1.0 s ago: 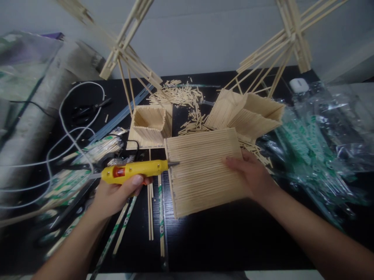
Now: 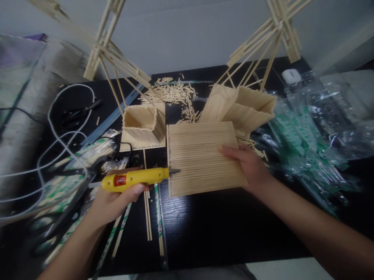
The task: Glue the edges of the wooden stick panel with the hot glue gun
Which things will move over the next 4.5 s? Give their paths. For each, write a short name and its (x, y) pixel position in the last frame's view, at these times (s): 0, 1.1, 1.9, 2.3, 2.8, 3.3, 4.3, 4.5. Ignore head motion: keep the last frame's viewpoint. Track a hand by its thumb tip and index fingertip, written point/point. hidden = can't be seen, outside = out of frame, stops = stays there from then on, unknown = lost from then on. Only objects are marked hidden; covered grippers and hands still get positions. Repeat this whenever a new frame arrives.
yellow hot glue gun: (137, 178) (136, 183) (129, 171) (124, 168) (128, 170) (129, 172) (136, 179) (136, 181)
flat wooden stick panel: (204, 159) (206, 153) (200, 166) (199, 167) (201, 163) (203, 159) (208, 150) (208, 150)
left hand: (144, 183)/(148, 189) (143, 188)/(146, 195) (135, 175)/(142, 180) (132, 171)/(139, 176) (130, 175)/(138, 179) (131, 175)/(134, 185) (141, 185)/(143, 189) (141, 186)/(146, 190)
right hand: (215, 146)/(217, 149) (218, 141)/(217, 143) (212, 152)/(213, 154) (211, 155)/(211, 155) (212, 151)/(213, 153) (213, 150)/(216, 149) (219, 140)/(221, 143) (219, 139)/(221, 143)

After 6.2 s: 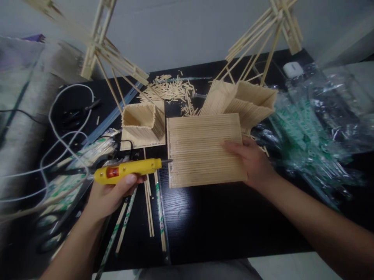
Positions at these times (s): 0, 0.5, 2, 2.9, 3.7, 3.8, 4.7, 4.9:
yellow hot glue gun: (129, 170) (137, 177) (133, 172) (139, 180) (134, 171) (133, 170) (125, 166) (123, 165)
flat wooden stick panel: (206, 150) (207, 150) (202, 160) (206, 153) (203, 158) (203, 158) (199, 165) (199, 166)
left hand: (132, 175)/(139, 181) (140, 182)/(146, 184) (139, 176)/(144, 181) (146, 186)/(150, 193) (140, 175)/(146, 181) (139, 174)/(146, 180) (132, 170)/(141, 174) (130, 169)/(140, 173)
right hand: (217, 140)/(219, 141) (216, 139)/(219, 141) (212, 146)/(215, 147) (216, 140)/(216, 141) (214, 144)/(215, 145) (214, 146)/(214, 146) (212, 152)/(213, 152) (211, 154)/(212, 154)

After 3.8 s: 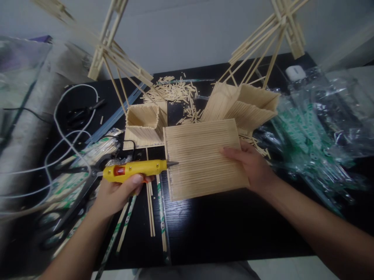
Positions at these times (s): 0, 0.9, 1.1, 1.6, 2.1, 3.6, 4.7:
yellow hot glue gun: (136, 170) (128, 165) (126, 164) (121, 162) (126, 167) (117, 164) (128, 166)
flat wooden stick panel: (205, 159) (202, 165) (201, 167) (201, 168) (202, 162) stops
left hand: (142, 173)/(148, 179) (135, 169)/(144, 174) (134, 168)/(142, 173) (127, 167)/(138, 170) (134, 171)/(137, 176) (128, 164)/(133, 165) (134, 170)/(141, 178)
right hand: (216, 147)/(216, 148) (214, 153)/(215, 153) (213, 155)/(214, 155) (210, 159)/(211, 157) (214, 153)/(214, 153) (210, 160)/(209, 156) (214, 154)/(213, 154)

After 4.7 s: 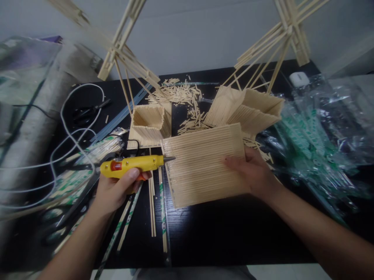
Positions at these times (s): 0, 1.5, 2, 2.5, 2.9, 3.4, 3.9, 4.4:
yellow hot glue gun: (133, 165) (125, 159) (131, 163) (134, 165) (129, 161) (140, 167) (147, 172) (148, 175)
flat wooden stick panel: (205, 165) (204, 168) (205, 167) (206, 166) (205, 169) (209, 163) (211, 156) (214, 152)
left hand: (138, 169)/(144, 177) (130, 160)/(143, 168) (138, 164)/(145, 174) (141, 168)/(147, 178) (136, 163)/(145, 172) (146, 170)/(150, 182) (153, 177)/(154, 187) (152, 180)/(154, 190)
right hand: (218, 156)/(217, 156) (215, 163)/(213, 160) (217, 157)/(216, 158) (217, 156)/(217, 156) (217, 160)/(217, 159) (218, 154)/(222, 152) (222, 146)/(226, 147) (224, 142)/(228, 143)

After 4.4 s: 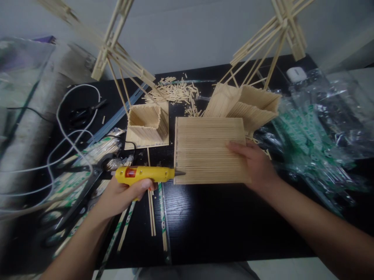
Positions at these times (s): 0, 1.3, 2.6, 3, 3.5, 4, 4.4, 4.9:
yellow hot glue gun: (146, 175) (145, 174) (143, 172) (112, 161) (118, 161) (124, 160) (123, 159) (120, 160)
flat wooden stick panel: (211, 150) (212, 149) (209, 153) (201, 171) (202, 171) (204, 167) stops
left hand: (150, 180)/(153, 189) (152, 178)/(152, 185) (148, 176)/(148, 184) (118, 163)/(134, 170) (123, 165)/(136, 170) (131, 162)/(141, 171) (128, 161)/(140, 171) (126, 162)/(138, 170)
right hand: (221, 140)/(225, 141) (223, 138)/(226, 143) (218, 144)/(223, 146) (212, 160)/(215, 161) (214, 160)/(216, 164) (214, 158)/(215, 158) stops

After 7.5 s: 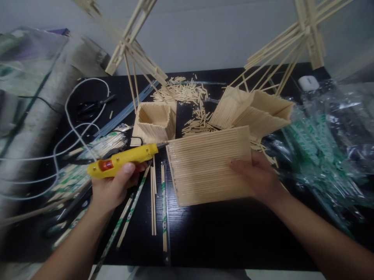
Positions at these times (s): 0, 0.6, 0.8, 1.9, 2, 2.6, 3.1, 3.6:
yellow hot glue gun: (124, 159) (136, 163) (138, 166) (137, 165) (141, 166) (150, 179) (147, 180) (143, 168)
flat wooden stick panel: (212, 166) (212, 170) (212, 170) (211, 173) (212, 171) (217, 157) (215, 159) (212, 165)
left hand: (133, 161)/(137, 168) (142, 166)/(148, 174) (142, 171)/(149, 176) (146, 169)/(150, 175) (148, 171)/(152, 176) (161, 187)/(158, 192) (158, 186)/(156, 195) (149, 172)/(151, 177)
right hand: (224, 158)/(224, 159) (224, 157)/(225, 157) (225, 157)/(226, 157) (222, 155)/(224, 158) (223, 153)/(225, 157) (228, 145)/(230, 148) (227, 146)/(229, 149) (225, 153)/(225, 154)

